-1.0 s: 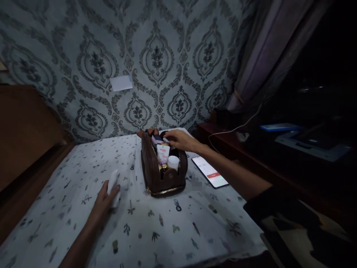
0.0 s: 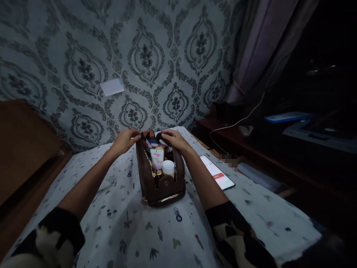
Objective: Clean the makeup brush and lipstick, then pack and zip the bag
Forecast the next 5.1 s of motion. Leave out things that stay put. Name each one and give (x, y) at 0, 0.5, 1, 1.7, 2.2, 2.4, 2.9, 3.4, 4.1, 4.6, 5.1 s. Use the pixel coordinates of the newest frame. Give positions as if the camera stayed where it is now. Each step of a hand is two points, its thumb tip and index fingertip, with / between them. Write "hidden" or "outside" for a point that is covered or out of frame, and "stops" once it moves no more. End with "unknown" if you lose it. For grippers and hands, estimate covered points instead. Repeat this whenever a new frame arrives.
small lipstick tube: (163, 142) (164, 143) (164, 144) (163, 142) (164, 143) (163, 143) (157, 145) hidden hidden (155, 149) (155, 149)
left hand: (140, 136)/(140, 137) (146, 135)/(147, 136) (145, 136)/(145, 137) (147, 127)/(146, 130) (157, 147)/(158, 149) (155, 140)/(156, 143) (142, 129)/(142, 131) (157, 139)/(160, 140) (159, 139)/(156, 144) (143, 131)/(144, 135) unknown

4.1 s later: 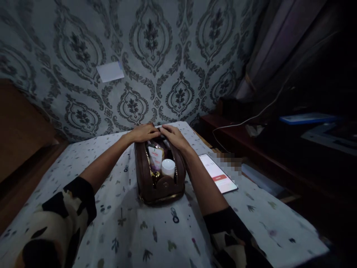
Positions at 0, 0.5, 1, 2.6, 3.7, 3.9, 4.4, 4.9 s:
left hand: (159, 134)/(155, 139) (142, 124)/(143, 128) unknown
right hand: (159, 129)/(158, 126) (157, 133)/(154, 129) (156, 132)/(153, 128) (158, 129)/(155, 125) (167, 147)/(162, 139) (163, 157)/(164, 142) (168, 164)/(169, 147) (169, 164)/(170, 147)

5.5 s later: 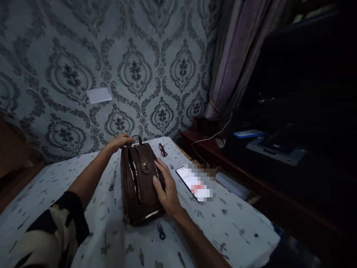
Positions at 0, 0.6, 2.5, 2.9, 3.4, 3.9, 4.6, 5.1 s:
left hand: (136, 141)/(132, 141) (143, 145)/(141, 143) (140, 140)/(139, 142) (142, 142)/(138, 142) (141, 140)/(137, 142) (130, 144)/(125, 146) (126, 144)/(124, 148) (142, 142)/(139, 142)

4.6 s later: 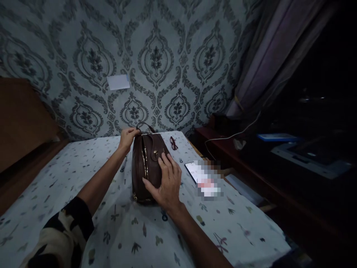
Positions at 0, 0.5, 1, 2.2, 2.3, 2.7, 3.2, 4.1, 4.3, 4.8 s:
left hand: (139, 131)/(138, 135) (155, 131)/(152, 131) (155, 129)/(152, 131) (150, 138)/(154, 133) (152, 136)/(153, 132) (153, 138)/(153, 134) (158, 133)/(151, 132) (144, 133)/(139, 134) (143, 134)/(138, 134) (145, 136)/(140, 139)

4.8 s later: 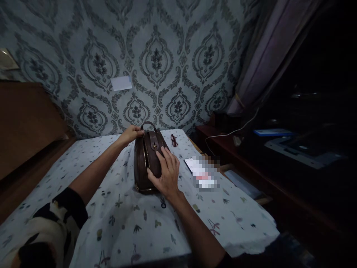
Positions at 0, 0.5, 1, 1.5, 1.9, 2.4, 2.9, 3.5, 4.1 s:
left hand: (146, 132)/(141, 135) (158, 127)/(154, 129) (157, 129)/(154, 131) (159, 134)/(157, 135) (155, 135)/(151, 135) (151, 131)/(148, 134) (146, 133)/(142, 136) (144, 133)/(139, 137) (160, 130)/(155, 131)

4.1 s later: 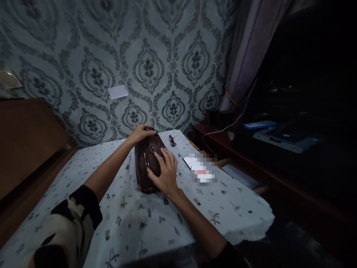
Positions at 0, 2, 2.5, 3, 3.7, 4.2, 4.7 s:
left hand: (157, 132)/(153, 133) (144, 141)/(140, 145) (152, 141)/(148, 138) (158, 145)/(155, 141) (158, 137)/(155, 141) (157, 142)/(156, 142) (143, 145)/(143, 148)
right hand: (150, 166)/(153, 153) (153, 173)/(156, 158) (153, 173)/(161, 156) (163, 167)/(165, 154) (155, 172)/(160, 155) (155, 172)/(161, 154) (155, 175)/(152, 162)

